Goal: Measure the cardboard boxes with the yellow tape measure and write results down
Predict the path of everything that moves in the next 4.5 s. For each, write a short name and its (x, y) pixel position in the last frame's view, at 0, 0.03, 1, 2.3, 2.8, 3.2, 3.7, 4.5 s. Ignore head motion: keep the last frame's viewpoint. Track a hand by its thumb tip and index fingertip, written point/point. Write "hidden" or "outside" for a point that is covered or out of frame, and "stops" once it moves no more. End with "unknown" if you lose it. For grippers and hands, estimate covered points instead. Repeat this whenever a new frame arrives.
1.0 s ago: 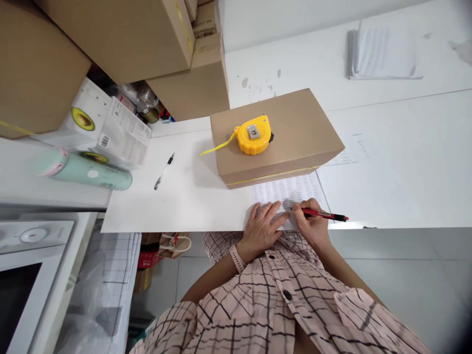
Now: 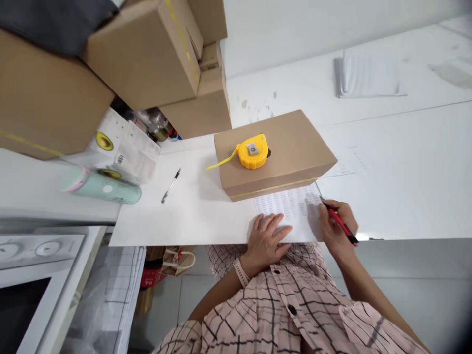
yellow tape measure: (253, 151) (253, 151) (281, 202) (204, 159) (266, 226) (286, 203) (293, 210) (233, 227)
closed cardboard box with yellow tape stripe: (274, 155) (274, 155) (274, 155) (274, 161) (277, 165) (277, 165) (271, 172) (277, 166)
red and black pen: (338, 219) (339, 218) (321, 205) stops
left hand: (292, 244)/(291, 227) (291, 242)/(291, 227) (304, 226)/(283, 170) (201, 152)/(199, 146) (283, 252)/(275, 212) (307, 212)/(303, 197) (315, 216)/(309, 203) (253, 238)/(229, 209)

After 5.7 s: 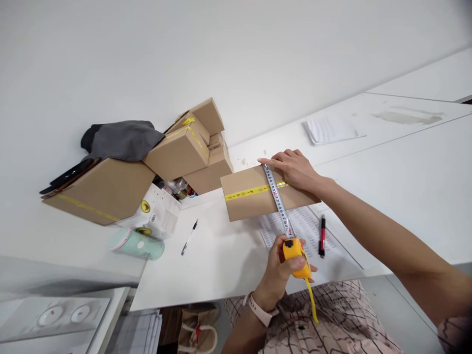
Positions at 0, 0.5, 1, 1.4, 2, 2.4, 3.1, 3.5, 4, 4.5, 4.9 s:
yellow tape measure: (296, 257) (290, 251) (295, 279) (303, 287) (288, 274) (255, 194) stops
closed cardboard box with yellow tape stripe: (267, 191) (266, 192) (268, 205) (271, 199) stops
red and black pen: (322, 236) (322, 236) (322, 236) (322, 236) (322, 236) (324, 224) (334, 253) (335, 255) (334, 253) (331, 252) (330, 251)
left hand: (305, 259)/(294, 244) (305, 264)/(289, 237) (314, 303)/(293, 263) (322, 315)/(301, 266) (305, 292)/(269, 251) (263, 200)/(252, 181) (317, 306)/(306, 269) (316, 291)/(314, 264) stops
right hand: (278, 164)/(260, 161) (277, 165)/(261, 164) (276, 201)/(275, 184) (341, 212)/(325, 191) (330, 240)/(329, 233) (324, 237)/(321, 228) (339, 247)/(326, 245) (311, 249)/(319, 254) (312, 250)/(328, 264) stops

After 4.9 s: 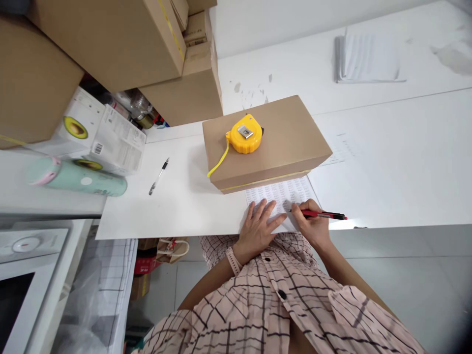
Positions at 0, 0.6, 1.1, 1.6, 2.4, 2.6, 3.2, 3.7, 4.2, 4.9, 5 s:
yellow tape measure: (246, 135) (246, 135) (246, 135) (246, 135) (246, 135) (246, 135) (243, 136) (288, 204) (207, 163) (198, 138) (198, 137)
red and black pen: (321, 214) (323, 213) (323, 213) (325, 213) (334, 217) (334, 211) (311, 196) stops
right hand: (293, 204)/(300, 216) (294, 203)/(301, 215) (295, 203)/(302, 216) (296, 202)/(303, 215) (304, 200)/(309, 211) (316, 194)/(317, 187) (316, 188)/(312, 176) (334, 196)/(306, 189) (384, 135)/(377, 138) (309, 109)/(297, 106) (309, 109)/(300, 106)

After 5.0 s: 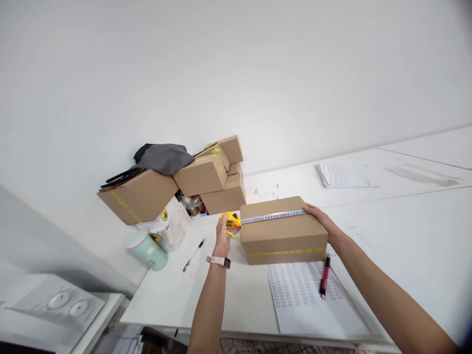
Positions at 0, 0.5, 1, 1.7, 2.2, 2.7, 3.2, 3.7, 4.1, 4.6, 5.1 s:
yellow tape measure: (232, 221) (232, 224) (233, 225) (232, 223) (233, 221) (303, 292) (296, 266) (310, 268) (237, 274) (235, 233) (298, 284)
closed cardboard box with yellow tape stripe: (282, 231) (284, 230) (283, 230) (283, 229) (281, 229) (281, 229) (281, 229) (281, 229) (281, 229) (280, 220) (276, 216)
left hand: (227, 213)/(231, 215) (227, 214)/(232, 216) (227, 214)/(233, 216) (227, 215)/(232, 217) (227, 214)/(230, 217) (304, 294)/(299, 272) (290, 253)/(298, 253) (310, 256)/(308, 254) (249, 274)/(236, 258) (246, 235)/(237, 222) (310, 286)/(296, 263)
right hand: (302, 207)/(298, 204) (303, 206)/(301, 204) (304, 207)/(301, 204) (304, 207)/(302, 207) (305, 208)/(311, 214) (270, 202)/(273, 204) (272, 198)/(280, 205) (271, 197)/(277, 204) (332, 208)/(320, 213) (295, 190)/(298, 194) (291, 192)/(276, 189)

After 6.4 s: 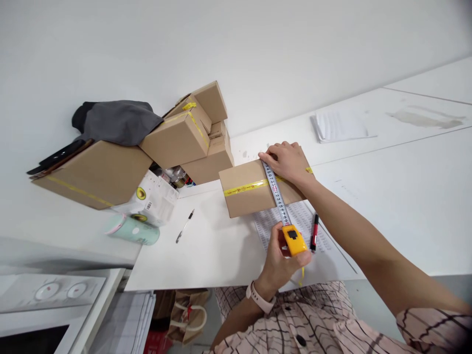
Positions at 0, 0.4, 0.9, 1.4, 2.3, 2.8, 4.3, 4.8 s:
yellow tape measure: (294, 241) (269, 262) (300, 301) (281, 272) (259, 200) stops
closed cardboard box with yellow tape stripe: (264, 185) (272, 204) (273, 205) (273, 205) (272, 198) stops
red and black pen: (314, 232) (314, 232) (314, 232) (314, 232) (308, 227) (320, 228) (324, 247) (321, 247)
left hand: (310, 258)/(286, 228) (286, 279)/(262, 241) (313, 332)/(299, 271) (295, 292)/(268, 247) (271, 220)/(264, 195) (272, 218)/(262, 197) (313, 283)/(319, 269) (312, 282)/(319, 269)
right hand: (261, 153)/(266, 162) (268, 197)/(276, 191) (352, 218)/(336, 224) (312, 249)/(314, 260) (312, 237)/(313, 232) (321, 237)/(318, 230) (307, 244)/(317, 250) (308, 246)/(318, 257)

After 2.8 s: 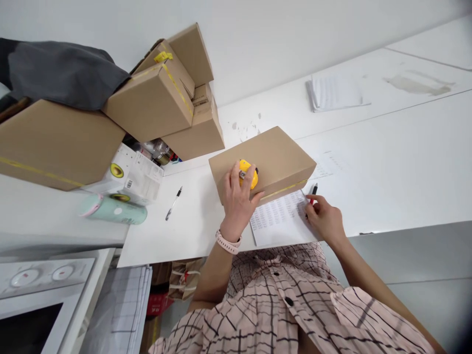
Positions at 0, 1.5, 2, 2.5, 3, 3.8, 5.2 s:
red and black pen: (313, 195) (322, 215) (318, 214) (318, 212) stops
left hand: (264, 189)/(254, 167) (298, 244)/(304, 232) stops
right hand: (309, 204)/(306, 199) (295, 211)/(304, 216) (295, 213)/(305, 222) (296, 214)/(306, 222) stops

